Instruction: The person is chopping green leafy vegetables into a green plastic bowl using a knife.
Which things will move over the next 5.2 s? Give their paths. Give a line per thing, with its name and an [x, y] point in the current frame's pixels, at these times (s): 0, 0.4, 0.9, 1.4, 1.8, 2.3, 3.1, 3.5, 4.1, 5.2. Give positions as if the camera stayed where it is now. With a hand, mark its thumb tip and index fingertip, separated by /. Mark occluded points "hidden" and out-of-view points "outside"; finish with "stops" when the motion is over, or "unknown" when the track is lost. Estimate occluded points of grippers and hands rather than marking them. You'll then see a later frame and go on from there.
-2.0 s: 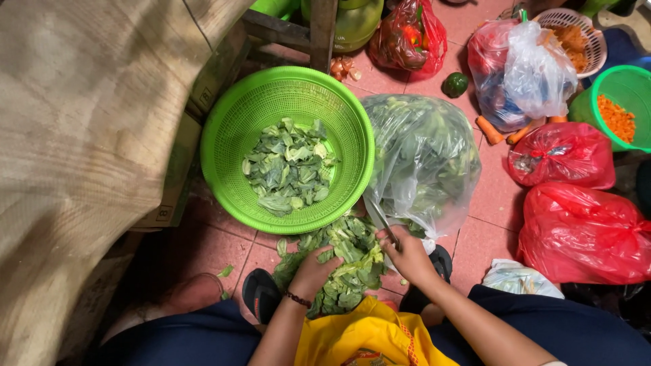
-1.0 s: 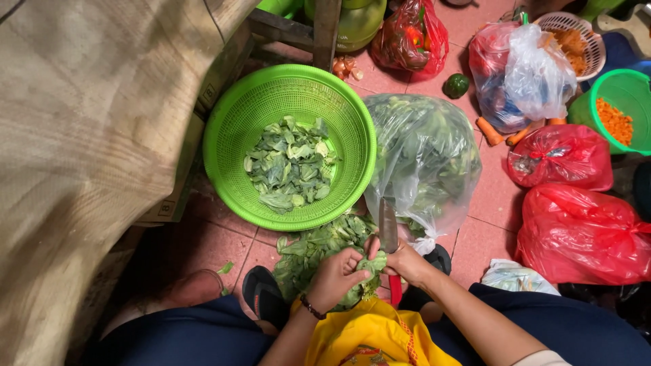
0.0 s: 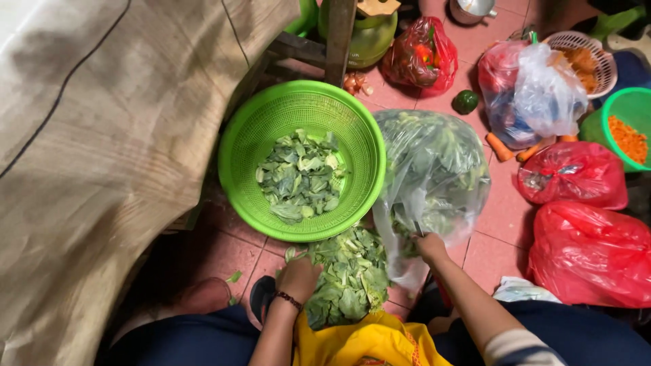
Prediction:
red-handled kitchen knife: [419, 230] [436, 271] [388, 256] [379, 266] [384, 257] [381, 256] [375, 242] [352, 268] [370, 267] [446, 221]
leafy green vegetable sprig: [410, 244] [410, 253] [381, 264] [350, 277] [341, 275] [357, 284] [353, 277] [341, 263] [290, 223] hidden
left hand: [322, 266]/[311, 269] [363, 275]/[365, 245] [360, 266]/[348, 248] [352, 282]/[349, 272] [332, 257]/[356, 276] [342, 267]/[352, 252] [363, 280]/[357, 256] [352, 271]/[341, 271] [317, 229]/[269, 201] [244, 235]/[235, 217]
right hand: [413, 236]/[414, 237] [423, 237]/[424, 241] [401, 253]/[379, 257] [359, 275]/[352, 266] [368, 256]/[360, 255] [364, 264]/[361, 260] [359, 257]/[365, 254] [357, 264]/[349, 247] [358, 273]/[368, 266] [423, 205]/[436, 188]

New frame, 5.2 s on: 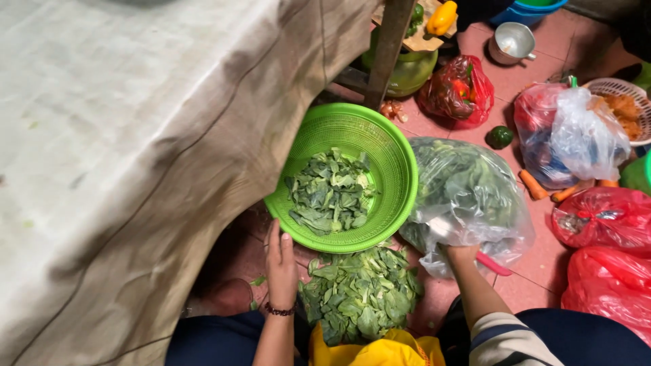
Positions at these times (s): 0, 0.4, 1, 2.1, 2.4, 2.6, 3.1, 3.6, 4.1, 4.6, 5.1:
red-handled kitchen knife: [466, 247] [452, 258] [423, 280] [423, 260] [418, 257] [409, 261] [413, 267] [409, 265] [380, 271] [389, 266] [397, 262]
large leafy green vegetable stalk: hidden [438, 259] [394, 274] [388, 278] [387, 280] [382, 285] [363, 280] [380, 293] [369, 278] [370, 270] [336, 287]
left hand: [285, 236]/[277, 220] [298, 236]/[299, 222] [397, 292]/[397, 267] [379, 268]/[375, 250] [381, 270]/[383, 258] [376, 262]/[382, 258] [365, 261]/[383, 266] [373, 274]/[387, 269] [373, 272]/[370, 258] [387, 283]/[386, 270] [348, 261]/[358, 273]
right hand: [444, 230]/[457, 215] [442, 250]/[449, 256] [412, 261]/[407, 278] [401, 264]/[394, 252] [396, 267]/[393, 257] [393, 267]/[395, 255] [394, 265]/[386, 253] [394, 266]/[389, 257] [384, 270]/[381, 248] [385, 258]/[391, 262] [390, 268]/[394, 260]

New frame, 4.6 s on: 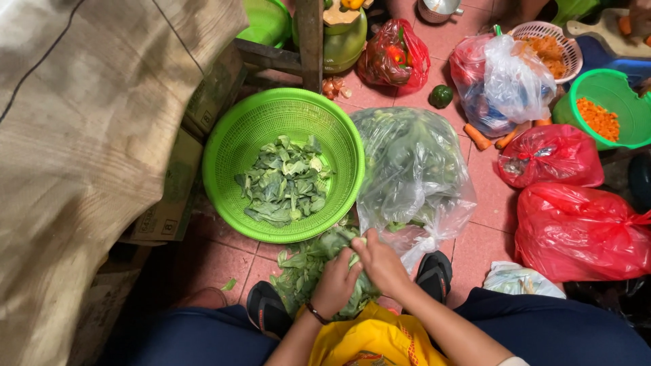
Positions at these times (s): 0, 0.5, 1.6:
red-handled kitchen knife: [360, 247] [370, 241] [396, 233]
large leafy green vegetable stalk: [343, 254] [303, 277] hidden
left hand: [360, 264]/[358, 251] [313, 250]/[325, 260] [216, 234]/[247, 213]
right hand: [357, 240]/[366, 242] [363, 248]/[368, 239] [393, 242]/[391, 236]

